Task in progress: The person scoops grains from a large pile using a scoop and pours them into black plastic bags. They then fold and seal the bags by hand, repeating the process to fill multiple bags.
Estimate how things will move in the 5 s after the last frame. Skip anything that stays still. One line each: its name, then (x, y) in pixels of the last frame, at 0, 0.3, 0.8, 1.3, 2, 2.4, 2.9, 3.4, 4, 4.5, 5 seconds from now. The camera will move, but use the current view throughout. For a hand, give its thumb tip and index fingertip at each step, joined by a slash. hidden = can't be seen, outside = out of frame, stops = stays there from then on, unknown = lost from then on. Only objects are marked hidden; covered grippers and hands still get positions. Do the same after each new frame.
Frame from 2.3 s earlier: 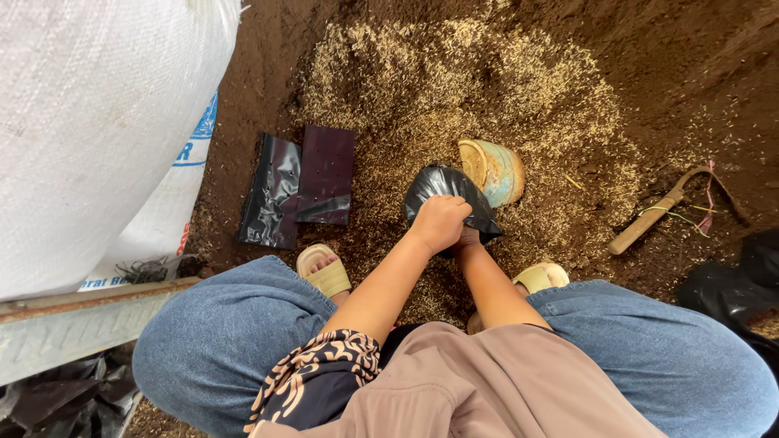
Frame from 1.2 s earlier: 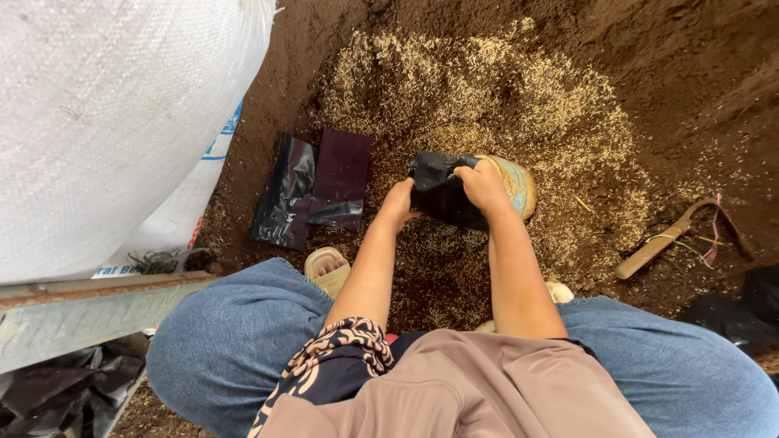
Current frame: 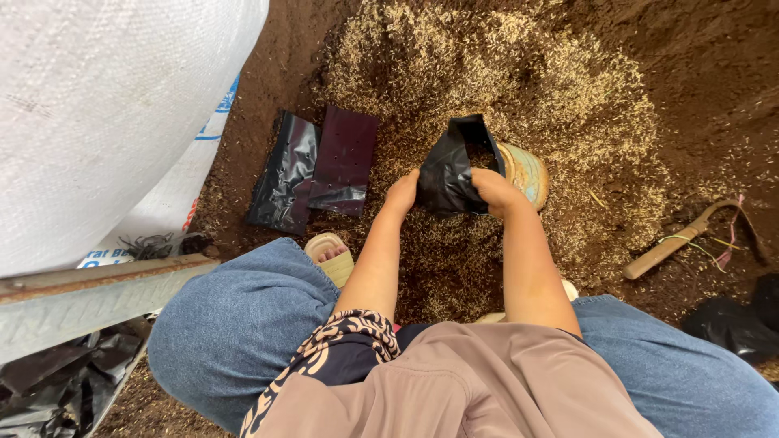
black plastic planting bag: (459, 167) (455, 169) (454, 166) (453, 173) (449, 174) (451, 173) (442, 173) (447, 180) (418, 110) (396, 101) (396, 101)
yellowish cut plastic scoop: (525, 178) (525, 178) (525, 178) (525, 178) (525, 178) (525, 178) (525, 178) (525, 178) (525, 178) (530, 177) (579, 162)
left hand: (415, 164)/(416, 173) (447, 176)/(424, 174) (418, 195)/(411, 192) (408, 169)/(406, 167) (408, 179)/(398, 176) (412, 174)/(402, 177) (418, 175)/(404, 181) (420, 172)/(398, 171) (384, 81)/(378, 98) (333, 120)/(336, 122) (420, 174)/(391, 165)
right hand: (464, 176)/(455, 184) (438, 189)/(431, 192) (431, 188)/(434, 179) (506, 168)/(507, 161) (504, 189)/(504, 189) (436, 198)/(425, 192) (463, 178)/(452, 153) (502, 160)/(499, 158) (469, 102)/(462, 99) (485, 156)/(495, 136) (557, 160)/(617, 149)

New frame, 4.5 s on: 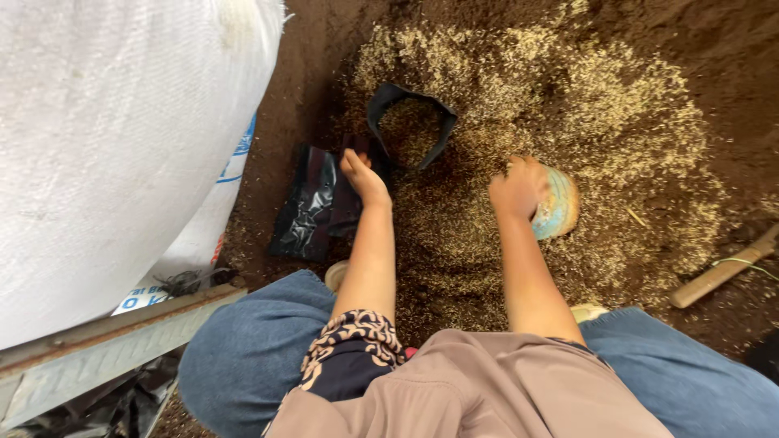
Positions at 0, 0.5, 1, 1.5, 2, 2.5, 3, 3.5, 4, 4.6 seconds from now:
yellowish cut plastic scoop: (551, 202) (607, 182) (568, 150) (547, 180) (542, 214) (557, 197) (461, 115) (469, 123) (594, 240) (538, 256)
left hand: (348, 151)/(352, 150) (438, 197)/(409, 188) (454, 185)/(427, 178) (456, 178)/(442, 173) (521, 204)/(511, 191) (425, 149)/(415, 139) (406, 162)/(402, 169) (405, 166)/(403, 181) (420, 223)/(388, 229) (484, 221)/(450, 235)
right hand: (504, 179)/(514, 158) (582, 180)/(650, 167) (565, 153)/(581, 140) (558, 191)/(560, 153) (561, 215)/(575, 191) (565, 196)/(571, 175) (464, 118)/(504, 76) (477, 133)/(519, 78) (618, 244)/(642, 211) (553, 259)/(577, 244)

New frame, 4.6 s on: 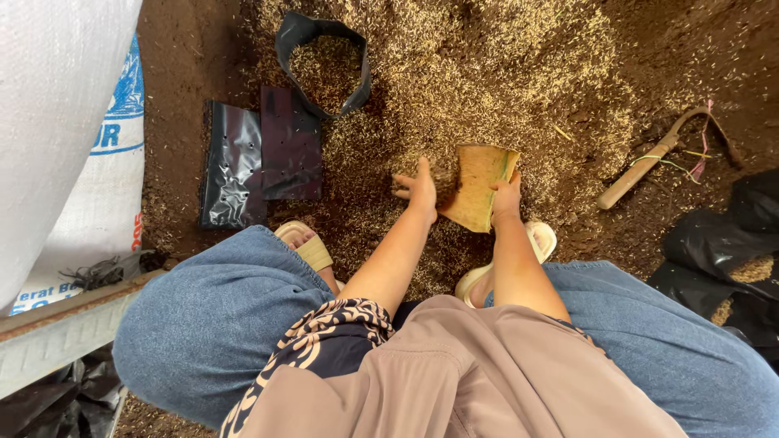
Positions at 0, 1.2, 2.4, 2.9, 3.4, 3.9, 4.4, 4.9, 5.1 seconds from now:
black plastic planting bag: (324, 67) (311, 59) (382, 77) (401, 115) (411, 137) (418, 151) (451, 165) (586, 188) (707, 162)
yellowish cut plastic scoop: (480, 186) (362, 20) (479, 94) stops
left hand: (421, 155)/(392, 177) (313, 97)/(313, 109) (345, 71)/(340, 85) (374, 113)/(370, 115) (377, 158)/(370, 160) (390, 164)/(380, 169) (400, 144)/(391, 152) (451, 116)/(451, 128) (417, 110)/(417, 116)
right hand: (493, 186)/(514, 168) (358, 14)/outside (437, 63)/(440, 71) (420, 98)/(403, 85) (389, 168)/(385, 144) (414, 172)/(405, 163) (428, 181)/(424, 177) (641, 165)/(637, 142) (686, 179)/(700, 160)

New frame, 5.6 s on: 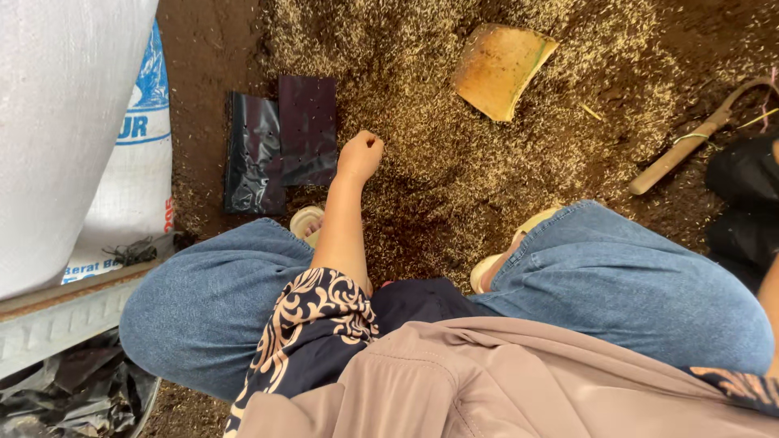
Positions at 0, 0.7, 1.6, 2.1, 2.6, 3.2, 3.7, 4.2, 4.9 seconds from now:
black plastic planting bag: (745, 173) (704, 153) stops
left hand: (380, 141)/(375, 140) (323, 177)/(317, 183) (378, 145)/(370, 132) (355, 169)/(354, 163) (392, 165)/(392, 161) (407, 222)/(394, 195) (398, 164)/(398, 163) (386, 117)/(363, 102) (393, 139)/(373, 117)
right hand: (639, 129)/(654, 118) (413, 131)/(419, 127) (424, 113)/(442, 108) (398, 204)/(387, 201) (418, 131)/(406, 122) (452, 184)/(468, 168) (407, 115)/(420, 94) (399, 41)/(413, 23) (401, 43)/(418, 29)

